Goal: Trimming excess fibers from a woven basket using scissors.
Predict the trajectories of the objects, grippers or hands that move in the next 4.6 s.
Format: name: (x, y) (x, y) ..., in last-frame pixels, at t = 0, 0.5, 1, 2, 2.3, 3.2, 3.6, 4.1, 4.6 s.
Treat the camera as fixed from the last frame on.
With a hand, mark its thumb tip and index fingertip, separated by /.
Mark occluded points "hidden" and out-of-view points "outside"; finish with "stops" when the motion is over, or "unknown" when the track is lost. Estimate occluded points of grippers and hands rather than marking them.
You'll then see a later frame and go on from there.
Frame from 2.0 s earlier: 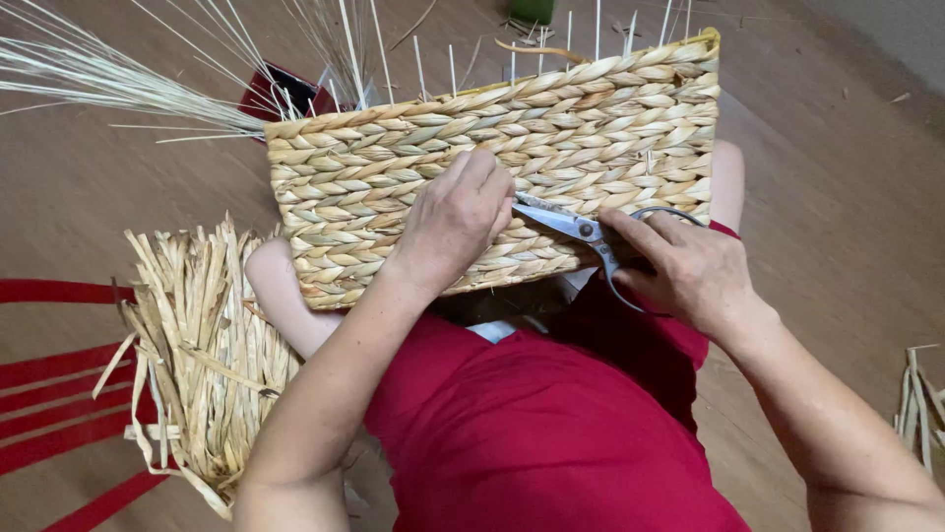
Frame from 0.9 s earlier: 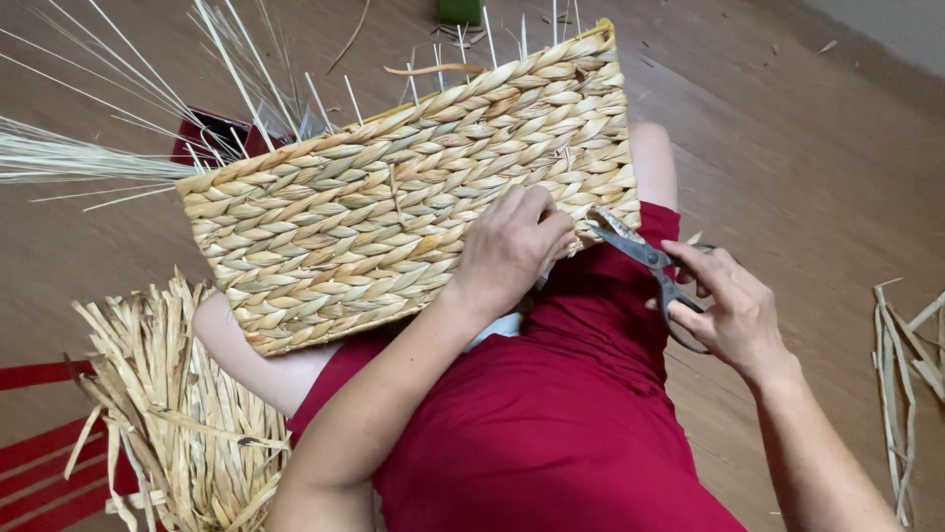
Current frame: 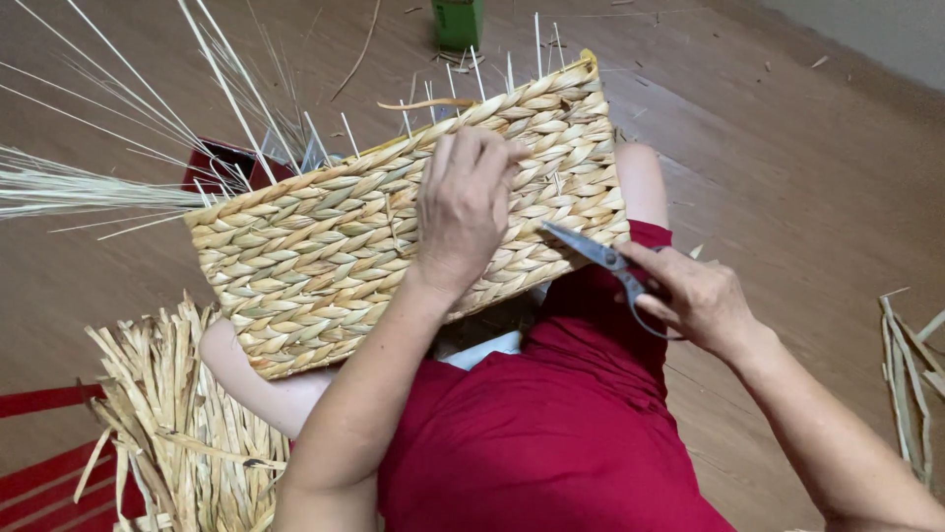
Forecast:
large metal scissors: (613, 262) (659, 201) (620, 190) (613, 152) (630, 175) (692, 134) (647, 118) (650, 134) (621, 138)
left hand: (514, 168)/(518, 153) (572, 197)/(546, 173) (552, 163)/(544, 164) (229, 295)/(218, 287) (236, 317)/(230, 307) (480, 236)/(477, 210) (577, 100)/(569, 79) (557, 79)/(547, 76) (518, 135)/(508, 119)
right hand: (633, 296)/(625, 245) (678, 246)/(675, 182) (654, 221)/(634, 174) (592, 172)/(610, 121) (605, 204)/(627, 148) (702, 187)/(699, 112) (664, 172)/(638, 94) (695, 168)/(655, 112) (638, 206)/(611, 117)

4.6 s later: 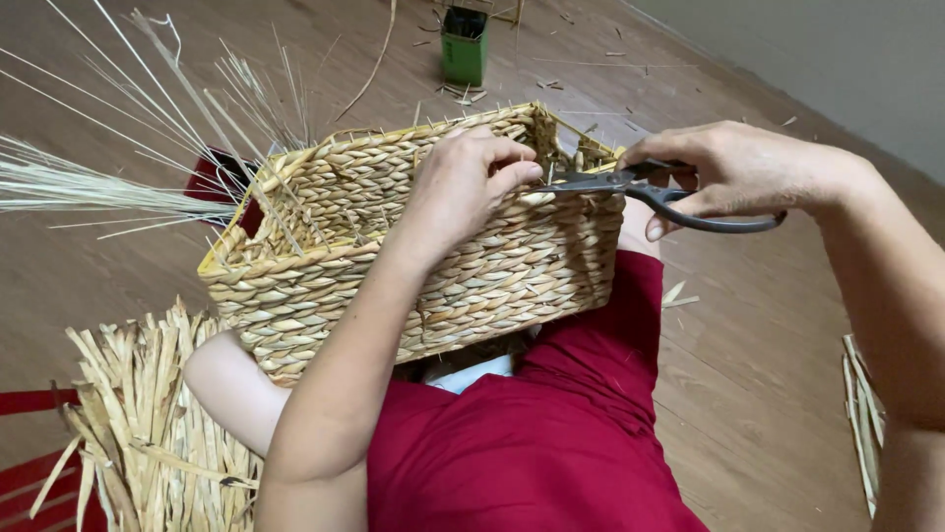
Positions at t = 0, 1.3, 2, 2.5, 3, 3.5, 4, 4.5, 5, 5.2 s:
woven rectangular basket: (421, 244) (423, 242) (429, 244) (437, 240) (424, 248) (426, 251) (417, 250) (419, 248) (394, 257) (374, 267)
large metal scissors: (628, 182) (610, 186) (632, 186) (612, 199) (572, 197) (579, 197) (574, 185) (527, 201) stops
left hand: (534, 171)/(524, 156) (507, 133)/(500, 133) (504, 203)/(525, 191) (470, 134)/(469, 128) (517, 178)/(503, 176) (504, 177)/(502, 174) (454, 173)/(446, 157) (459, 189)/(452, 184) (422, 179)/(413, 164) (338, 220)/(321, 217)
right hand: (642, 245)/(618, 162) (652, 204)/(611, 168) (618, 222)/(622, 180) (629, 247)/(612, 180) (582, 252)/(568, 179) (607, 220)/(571, 177) (596, 231)/(576, 166) (544, 247)/(529, 186) (552, 235)/(525, 173) (542, 243)/(529, 175)

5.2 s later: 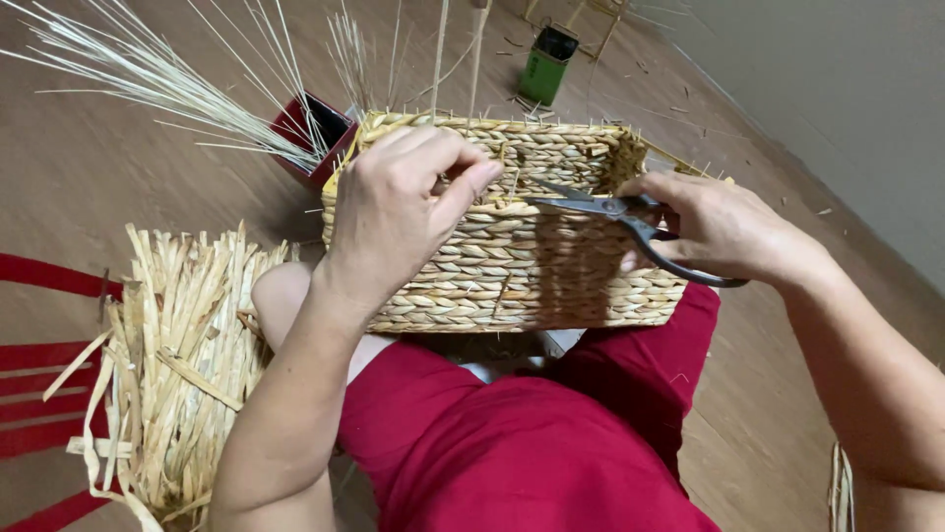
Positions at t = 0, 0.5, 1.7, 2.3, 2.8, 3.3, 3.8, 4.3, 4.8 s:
woven rectangular basket: (509, 225) (513, 228) (509, 228) (491, 234) (496, 230) (502, 226) (502, 229) (493, 221) (502, 231)
large metal scissors: (620, 210) (575, 208) (512, 199) (457, 192) (451, 197) (402, 190) (405, 190) (685, 247) (859, 403)
few long thin pale sticks: (458, 62) (458, 62) (446, 70) (208, 110) (167, 239) (194, 265) (182, 269) (148, 281) hidden
left hand: (495, 171)/(477, 163) (528, 174)/(506, 172) (458, 160)/(444, 154) (273, 156)/(288, 155) (267, 244)/(286, 234) (273, 262)/(290, 249) (276, 263)/(290, 245) (275, 294)/(281, 278) (544, 344)/(546, 312)
right hand: (629, 257)/(630, 193) (576, 261)/(574, 193) (528, 238)/(509, 184) (469, 254)/(460, 173) (472, 227)/(447, 179) (423, 239)/(410, 177) (420, 227)/(404, 171) (652, 270)/(668, 237) (849, 338)/(830, 343)

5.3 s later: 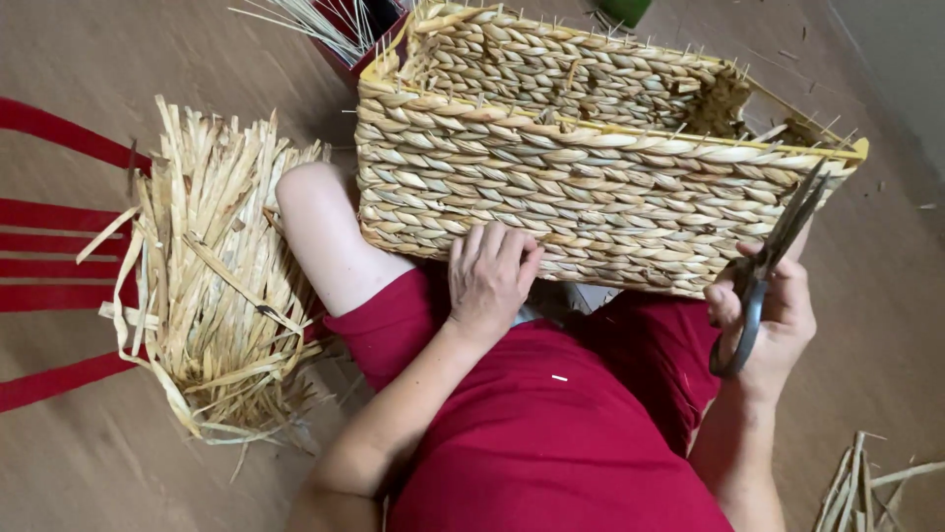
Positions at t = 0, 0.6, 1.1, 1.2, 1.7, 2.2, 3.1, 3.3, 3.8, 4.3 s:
woven rectangular basket: (583, 155) (601, 164) (603, 160) (608, 163) (613, 169) (617, 176) stops
large metal scissors: (760, 269) (573, 258) (504, 213) (507, 213) (512, 218) (648, 265) (545, 216) (562, 239) (680, 251) (725, 268)
left hand: (544, 250)/(524, 245) (412, 110)/(400, 63) (442, 124)/(436, 115) (453, 130)/(437, 121) (449, 130)/(446, 111) (562, 148)/(567, 103) (558, 143)/(590, 126) (570, 131)/(593, 87) (678, 181)/(647, 173) (651, 172)/(660, 159)
right hand: (713, 283)/(747, 255) (568, 279)/(579, 224) (543, 226)/(519, 183) (544, 225)/(519, 184) (544, 245)/(522, 192) (648, 276)/(665, 230) (578, 225)/(561, 187) (588, 258)/(570, 211) (695, 261)/(702, 223) (724, 277)/(750, 237)

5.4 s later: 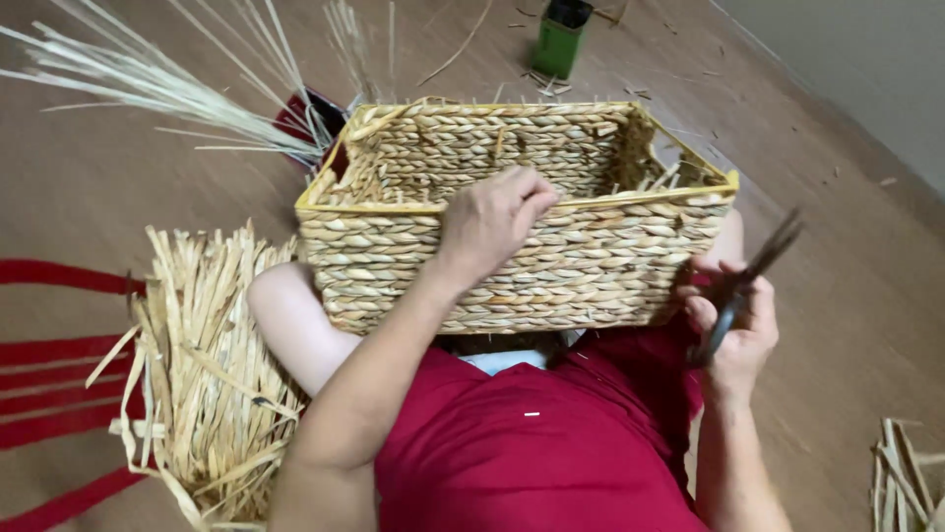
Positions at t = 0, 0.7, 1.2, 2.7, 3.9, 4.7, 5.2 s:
woven rectangular basket: (509, 219) (512, 214) (530, 176) (492, 181) (490, 191) (495, 204) (525, 200)
large metal scissors: (738, 288) (770, 239) (783, 227) (706, 200) (699, 219) (591, 317) (440, 311)
left hand: (552, 198)/(542, 199) (289, 158)/(301, 164) (324, 217)/(326, 163) (345, 227)/(327, 196) (351, 230)/(331, 200) (392, 243)/(397, 237) (401, 248)/(396, 242)
right hand: (690, 299)/(727, 267) (742, 237)/(751, 228) (760, 249)/(757, 238) (687, 207)/(691, 198) (675, 230)/(683, 220) (579, 325)/(586, 278) (447, 343)/(447, 297)

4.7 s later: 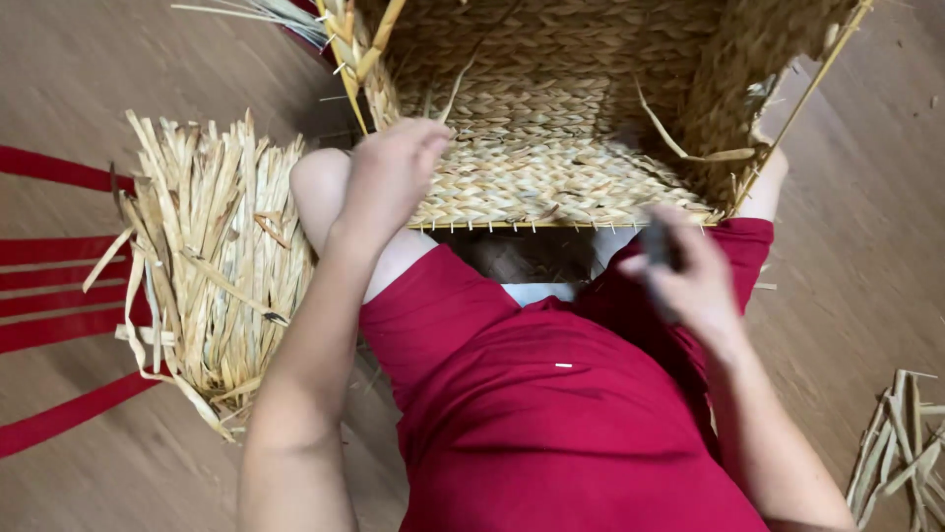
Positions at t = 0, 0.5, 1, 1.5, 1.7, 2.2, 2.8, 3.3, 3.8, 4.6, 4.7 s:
large metal scissors: (654, 251) (480, 227) (462, 217) (462, 222) (463, 221) (572, 231) (558, 213) (505, 197) (629, 201) (566, 198) (581, 195)
short dried fiber strip: (447, 103) (412, 115) (426, 104) (427, 104) (424, 101) (467, 135) (497, 118) (485, 107) (535, 129) (509, 80) (516, 91)
left hand: (438, 141)/(443, 134) (431, 151)/(425, 144) (430, 178)/(429, 145) (437, 177)/(428, 149) (455, 170)/(440, 151) (449, 148)/(451, 145) (442, 149)/(451, 146) (444, 137)/(455, 124) (529, 157)/(527, 145) (519, 124)/(513, 126) (521, 129)/(520, 130)
right hand: (638, 258)/(656, 206) (485, 263)/(488, 213) (464, 248)/(468, 204) (469, 247)/(465, 204) (470, 246)/(466, 204) (571, 264)/(580, 221) (561, 248)/(566, 193) (514, 224)/(511, 186) (617, 238)/(644, 192) (571, 221)/(571, 182) (584, 223)/(586, 180)

